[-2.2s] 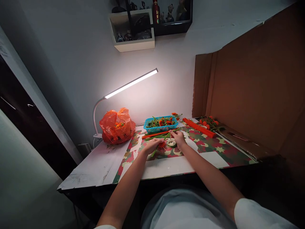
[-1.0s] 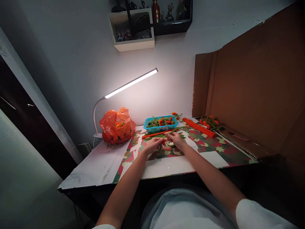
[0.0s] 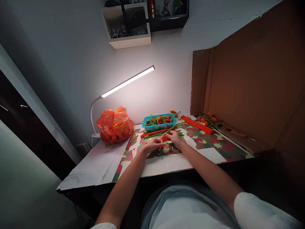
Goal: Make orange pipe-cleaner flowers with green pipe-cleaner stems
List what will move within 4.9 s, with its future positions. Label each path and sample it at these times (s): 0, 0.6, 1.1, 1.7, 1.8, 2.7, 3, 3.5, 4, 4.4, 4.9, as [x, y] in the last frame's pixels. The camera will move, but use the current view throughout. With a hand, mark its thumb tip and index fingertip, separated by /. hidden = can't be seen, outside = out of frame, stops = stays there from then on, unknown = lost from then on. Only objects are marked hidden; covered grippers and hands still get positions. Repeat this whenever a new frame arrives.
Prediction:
green pipe cleaner: [170, 129] [169, 128] [168, 130] [170, 128] [169, 133] [170, 130] [170, 129] [167, 127] [165, 126] [162, 126] [161, 126]
left hand: [167, 145]/[162, 148] [167, 146]/[162, 149] [165, 140]/[165, 140] [163, 138]/[162, 136] [161, 135]/[160, 133] [158, 133]/[159, 134] [159, 134]/[159, 134] [161, 135]/[161, 135] [161, 137]/[161, 138] [162, 138]/[161, 141] [162, 141]/[162, 143]
right hand: [163, 133]/[166, 136] [162, 133]/[164, 136] [163, 133]/[164, 136] [161, 136]/[162, 136] [162, 136]/[162, 135] [162, 136]/[161, 136] [164, 134]/[163, 136] [164, 134]/[162, 137] [164, 136]/[162, 139] [162, 138]/[164, 141] [162, 140]/[163, 143]

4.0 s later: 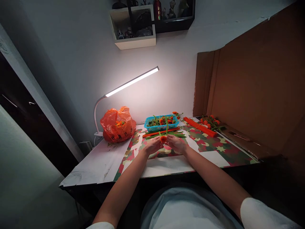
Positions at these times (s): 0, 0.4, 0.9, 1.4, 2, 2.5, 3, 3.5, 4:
green pipe cleaner: [167, 127] [164, 127] [164, 127] [170, 125] [163, 127] [167, 126] [155, 128] [154, 130] [161, 127]
right hand: [166, 137]/[164, 140] [164, 139]/[166, 142] [164, 141]/[164, 144] [163, 137]/[167, 138] [163, 139]/[164, 141] [163, 138]/[166, 138] [167, 133]/[166, 132] [165, 137]/[164, 136] [165, 137]/[165, 141]

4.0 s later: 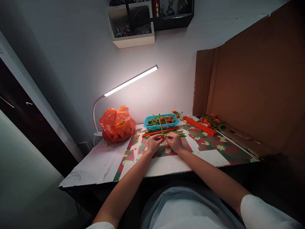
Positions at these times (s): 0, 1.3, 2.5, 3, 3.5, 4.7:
green pipe cleaner: [161, 126] [175, 128] [181, 133] [178, 142] [178, 148] [174, 152]
right hand: [165, 136]/[165, 140] [165, 134]/[167, 136] [167, 133]/[168, 135] [166, 136]/[165, 138] [166, 137]/[166, 139] [165, 142]/[167, 145]

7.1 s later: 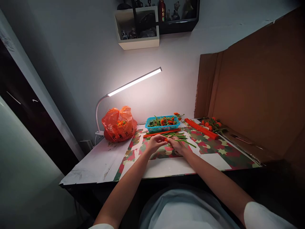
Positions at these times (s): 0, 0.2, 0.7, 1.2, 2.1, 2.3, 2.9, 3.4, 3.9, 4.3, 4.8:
orange pipe-cleaner flower: [167, 142] [168, 143] [168, 139] [164, 137] stops
green pipe cleaner: [183, 141] [182, 139] [178, 134] [160, 128] [166, 131] [166, 130] [171, 130] [174, 125] [175, 131] [175, 127] [177, 134]
right hand: [166, 138]/[170, 143] [165, 137]/[164, 139] [167, 135]/[166, 138] [165, 138]/[167, 136] [166, 139]/[165, 140] [166, 139]/[165, 139] [166, 140]/[166, 142] [167, 140]/[168, 140] [166, 137]/[167, 138] stops

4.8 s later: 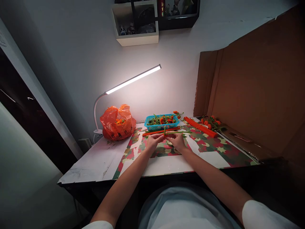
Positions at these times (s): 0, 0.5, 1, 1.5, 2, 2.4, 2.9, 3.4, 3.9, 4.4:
green pipe cleaner: [176, 132] [180, 133] [172, 150] [170, 146] [175, 148] [179, 144] [180, 139] [177, 134] [175, 129] [174, 133]

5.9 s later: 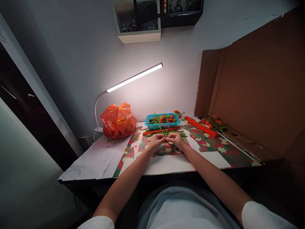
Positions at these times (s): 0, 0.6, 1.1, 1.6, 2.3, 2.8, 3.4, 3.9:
green pipe cleaner: [160, 126] [159, 125] [154, 130] [153, 130] [151, 133] stops
left hand: [168, 137]/[165, 141] [166, 135]/[165, 138] [165, 134]/[164, 136] [165, 132]/[164, 133] stops
right hand: [165, 138]/[170, 141] [165, 138]/[167, 141] [167, 135]/[166, 138] [166, 133]/[165, 135] [163, 131]/[163, 136] [164, 135]/[164, 135] [165, 133]/[164, 136] [164, 135]/[163, 137]

